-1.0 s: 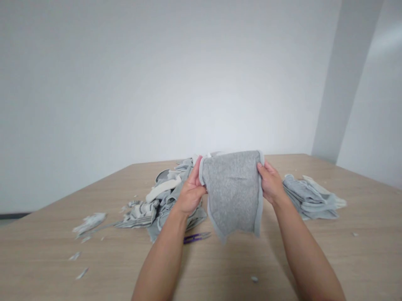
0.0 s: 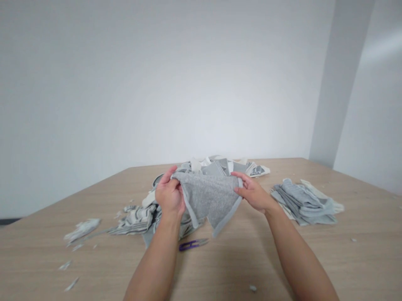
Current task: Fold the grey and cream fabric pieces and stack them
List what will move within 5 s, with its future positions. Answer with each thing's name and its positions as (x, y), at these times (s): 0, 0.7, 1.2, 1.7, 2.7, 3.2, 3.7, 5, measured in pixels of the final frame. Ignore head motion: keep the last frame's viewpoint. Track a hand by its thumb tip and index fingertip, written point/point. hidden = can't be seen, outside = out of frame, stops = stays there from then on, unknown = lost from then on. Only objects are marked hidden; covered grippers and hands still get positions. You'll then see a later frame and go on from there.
grey fabric piece with light trim: (209, 198) (209, 201) (211, 200) (213, 201) (213, 201) (213, 195) (224, 197) (227, 196)
left hand: (181, 179)/(176, 167) (179, 179)/(174, 169) (185, 180)/(181, 169) (184, 180)/(180, 168) (179, 179)/(175, 169) (174, 178)/(168, 169) (185, 177)/(183, 174) (188, 176)/(182, 175)
right hand: (236, 191)/(231, 174) (237, 189)/(231, 185) (239, 189)/(239, 184) unknown

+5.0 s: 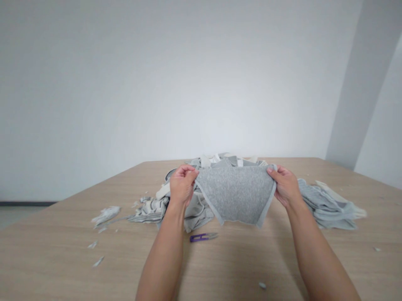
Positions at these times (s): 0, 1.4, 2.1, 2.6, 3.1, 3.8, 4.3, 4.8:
grey fabric piece with light trim: (237, 193) (242, 201) (243, 201) (246, 182) (257, 254) (257, 250) (254, 225) (254, 205)
left hand: (199, 172)/(193, 171) (202, 180)/(198, 179) (205, 188)/(205, 186) (216, 181)/(216, 180) (215, 269)/(216, 273) (220, 273)/(217, 275) (222, 217)/(221, 214) (231, 198)/(230, 198)

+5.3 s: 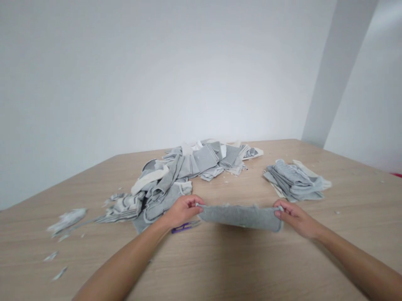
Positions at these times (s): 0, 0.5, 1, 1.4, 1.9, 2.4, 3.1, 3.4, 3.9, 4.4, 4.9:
grey fabric piece with light trim: (241, 217) (245, 216) (249, 219) (245, 218) (243, 219) (240, 217) (243, 218) (243, 218) (254, 206) (264, 221) (263, 220)
left hand: (204, 207)/(204, 205) (215, 199)/(216, 199) (234, 207)/(236, 206) (246, 222)/(244, 220) (235, 201)/(234, 203) (215, 187)/(212, 190) (234, 208)/(227, 201) (231, 209)/(228, 201) (248, 226)/(251, 215) (245, 219)/(247, 211) (245, 216)/(246, 211)
right hand: (275, 211)/(275, 214) (269, 207)/(275, 212) (259, 207)/(258, 207) (249, 224)/(248, 219) (248, 227)/(247, 220) (247, 227)/(246, 219) (249, 229)/(252, 224) (249, 228)/(252, 222) (258, 220)/(258, 211) (292, 251)/(272, 225) (289, 235)/(271, 223)

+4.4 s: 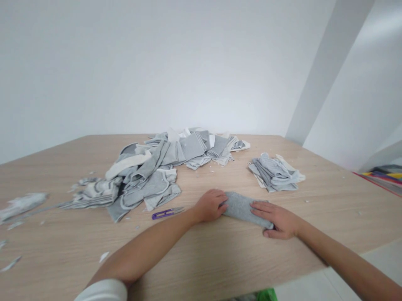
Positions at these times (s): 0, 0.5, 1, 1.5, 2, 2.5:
grey fabric piece with light trim: (245, 209) (243, 208) (242, 203) (280, 153) (268, 159) (273, 162)
left hand: (228, 207)/(230, 200) (228, 204)/(229, 200) (219, 191)/(218, 186) (215, 191)/(214, 184) (215, 194)/(215, 185) (215, 195)/(215, 186)
right hand: (266, 235)/(252, 212) (265, 221)/(251, 211) (261, 208)/(258, 209) (289, 142)/(286, 143) (281, 164)/(276, 162) (291, 173)/(282, 171)

